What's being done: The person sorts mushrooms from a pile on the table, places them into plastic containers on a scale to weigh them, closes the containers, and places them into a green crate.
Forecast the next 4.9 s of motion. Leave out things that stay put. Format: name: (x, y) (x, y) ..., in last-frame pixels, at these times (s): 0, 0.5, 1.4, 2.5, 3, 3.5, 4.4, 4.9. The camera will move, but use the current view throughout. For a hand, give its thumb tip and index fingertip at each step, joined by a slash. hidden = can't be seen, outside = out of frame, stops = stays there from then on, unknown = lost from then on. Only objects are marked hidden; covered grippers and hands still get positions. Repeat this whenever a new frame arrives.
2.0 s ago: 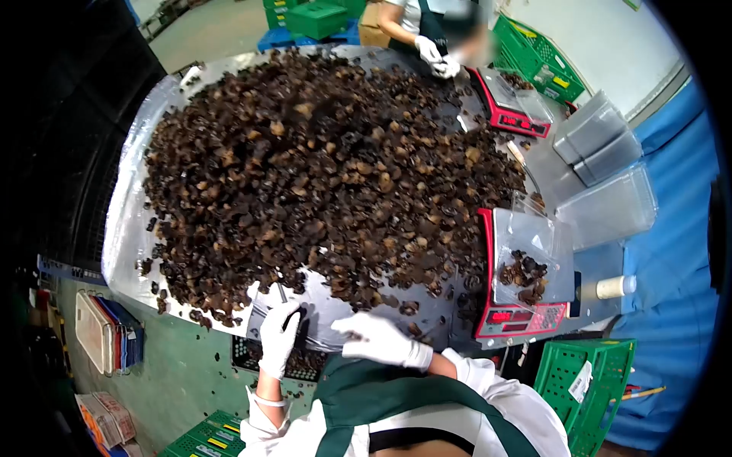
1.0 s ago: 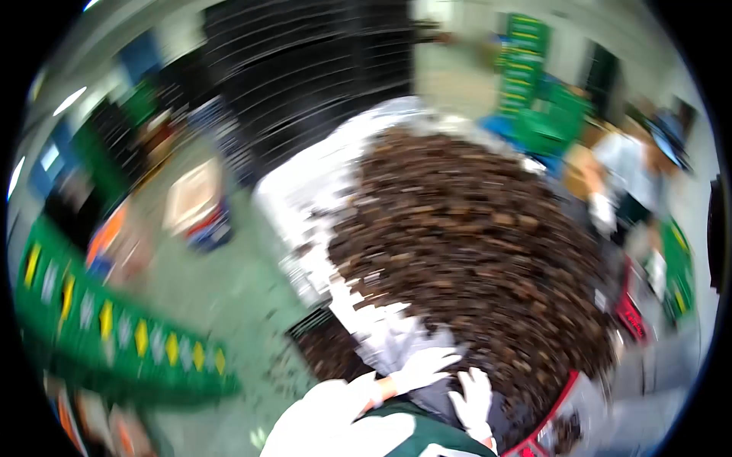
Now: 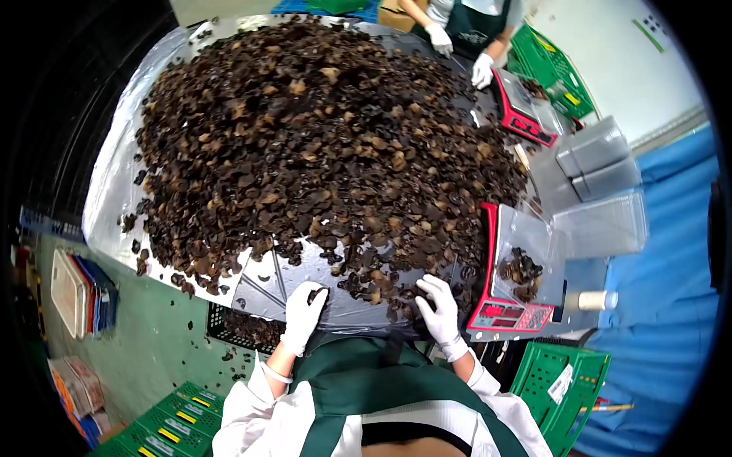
handful of dark mushrooms: hidden hidden (397, 281) (371, 297) (376, 301) (535, 275) hidden hidden
left hand: (324, 293)/(320, 291) (322, 288)/(328, 278) (333, 290)/(338, 279) (331, 305)/(330, 290) (357, 294)/(358, 281) (289, 313)/(283, 296) (359, 284)/(357, 280) (378, 270)/(382, 257)
right hand: (416, 301)/(418, 284) (398, 296)/(399, 279) (416, 262)/(388, 260) (363, 285)/(363, 283) (383, 299)/(380, 290) (535, 272)/(540, 266) (437, 281)/(439, 259) (435, 269)/(432, 257)

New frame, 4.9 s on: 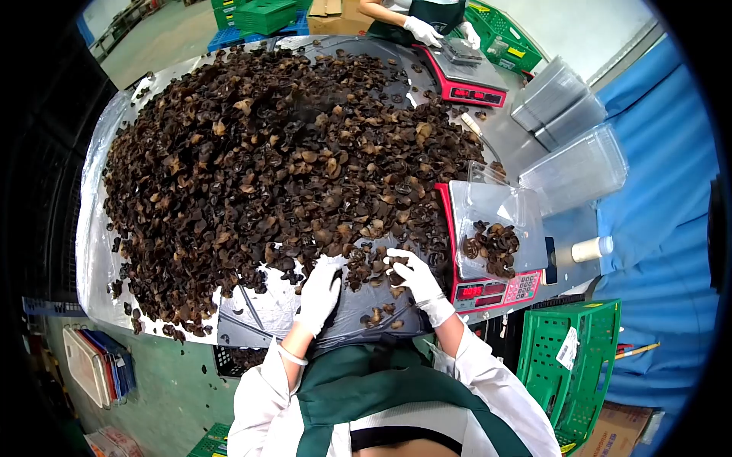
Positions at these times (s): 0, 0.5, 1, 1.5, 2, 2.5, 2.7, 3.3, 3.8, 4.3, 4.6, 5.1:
handful of dark mushrooms: hidden hidden (390, 269) (365, 303) (368, 302) (349, 311) (362, 286) (329, 271) (353, 282) (513, 248) (498, 248) hidden
left hand: (338, 280)/(338, 267) (279, 286)/(287, 286) (329, 323)/(321, 308) (236, 325)/(244, 322) (259, 318)/(262, 319) (319, 277)/(302, 266) (318, 274)/(309, 267) (261, 278)/(275, 273) (343, 292)/(341, 273) (451, 221)/(454, 212) (500, 252)/(501, 233) (297, 318)/(290, 311)
right hand: (395, 265)/(390, 253) (387, 273)/(386, 261) (383, 275)/(384, 265) (361, 306)/(357, 289) (357, 305)/(355, 302) (349, 310)/(342, 303) (349, 295)/(347, 291) (319, 259)/(314, 255) (341, 275)/(335, 264) (500, 254)/(507, 235) (488, 266)/(501, 230) (444, 304)/(443, 283)

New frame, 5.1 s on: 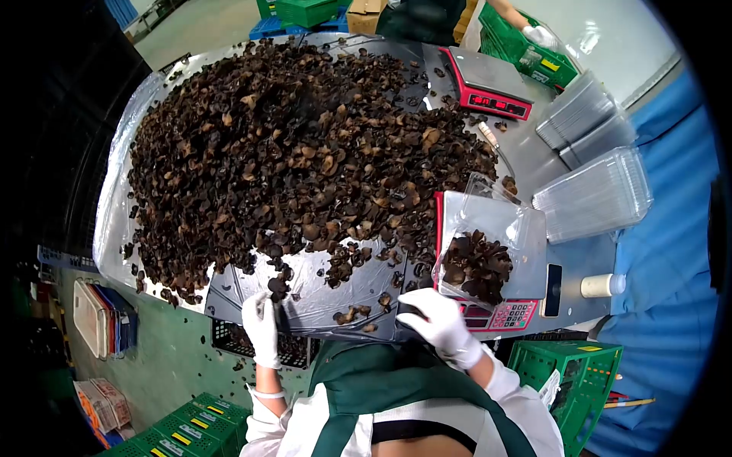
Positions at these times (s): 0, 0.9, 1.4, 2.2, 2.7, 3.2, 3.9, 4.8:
left hand: (272, 303)/(267, 295) (304, 276)/(302, 258) (296, 292)/(300, 291) (234, 256)/(231, 239) (230, 254)/(216, 245) (295, 197)/(286, 182) (240, 217)/(246, 206) (302, 284)/(302, 265)
right hand: (405, 318)/(408, 296) (335, 288)/(336, 243) (290, 333)/(288, 299) (309, 271)/(307, 255) (401, 171)/(428, 159) (349, 185)/(363, 171) (391, 212)/(410, 187) (323, 284)/(316, 261)

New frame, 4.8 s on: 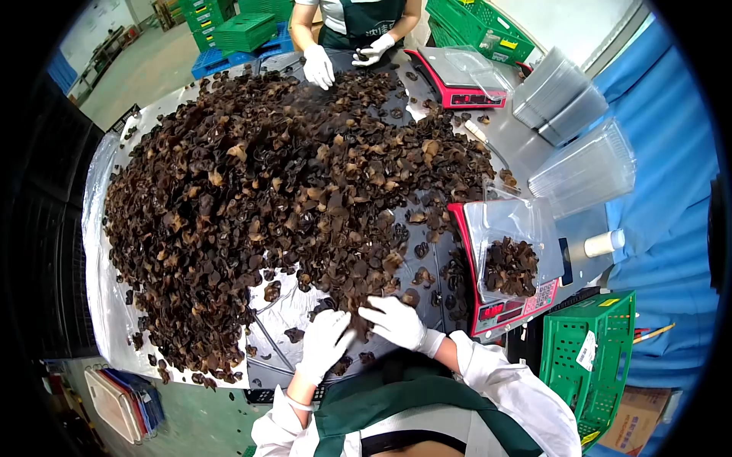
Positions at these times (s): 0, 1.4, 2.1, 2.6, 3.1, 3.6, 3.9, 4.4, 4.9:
handful of dark mushrooms: hidden (397, 320) (376, 328) (382, 322) (376, 321) (371, 321) (350, 367) (362, 348) (355, 343)
left hand: (351, 333)/(347, 315) (328, 343)/(330, 333) (325, 346)/(332, 322) (346, 315)/(369, 295) (379, 324)/(379, 304) (381, 328)/(379, 319) (284, 335)/(282, 315) (289, 333)/(292, 325) (339, 338)/(331, 320)
right hand: (373, 327)/(362, 307) (398, 310)/(385, 308) (378, 311)/(362, 311) (421, 325)/(378, 296) (427, 320)/(402, 298) (400, 319)/(398, 312) (364, 364)/(353, 348) (360, 326)/(339, 331) (357, 330)/(338, 318)

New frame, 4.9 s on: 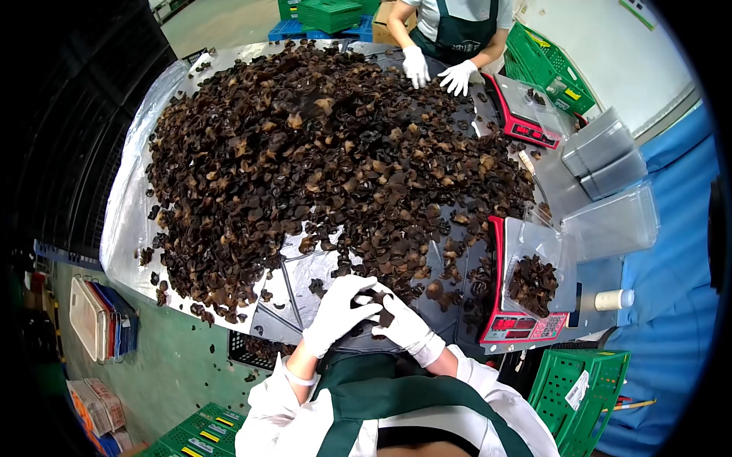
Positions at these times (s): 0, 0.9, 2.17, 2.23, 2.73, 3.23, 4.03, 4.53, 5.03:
handful of dark mushrooms: (380, 311) (393, 292) (373, 305) (372, 305) (384, 301) (370, 326) (412, 314) (557, 290) hidden
left hand: (369, 299)/(367, 280) (337, 240)/(330, 234) (356, 301)/(357, 291) (356, 302)/(355, 292) (282, 301)/(279, 290) (349, 326)/(351, 317) (342, 289)/(348, 279) (497, 284)/(501, 270) (482, 282)/(478, 270)
right hand: (387, 297)/(370, 283) (408, 275)/(385, 270) (375, 301)/(362, 275) (377, 296)/(361, 277) (376, 312)/(370, 279) (373, 317)/(357, 308) (400, 328)/(407, 292) (553, 292)/(556, 279) (571, 279)/(574, 267)

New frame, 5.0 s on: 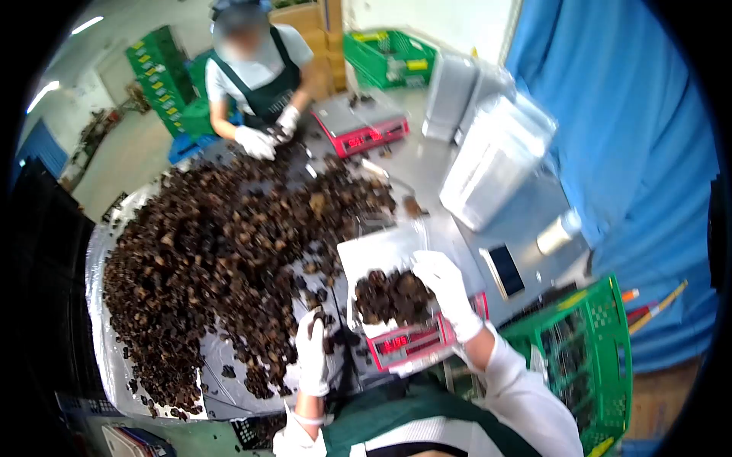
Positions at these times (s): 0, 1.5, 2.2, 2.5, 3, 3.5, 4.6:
clear plastic clamshell container: (391, 282) (386, 283) (391, 297) (394, 299) (383, 302) (348, 358) (607, 358)
left hand: (321, 323)/(318, 312) (268, 346)/(285, 338) (341, 320)/(348, 308) (353, 323)/(355, 322) (350, 333)/(345, 330) (299, 328)/(295, 325) (402, 308)/(401, 301)
right hand: (418, 274)/(416, 259) (376, 360)/(369, 355) (439, 285)/(436, 269) (437, 321)/(436, 321) (428, 324)/(422, 330) (399, 338)/(397, 307) (617, 363)/(626, 358)

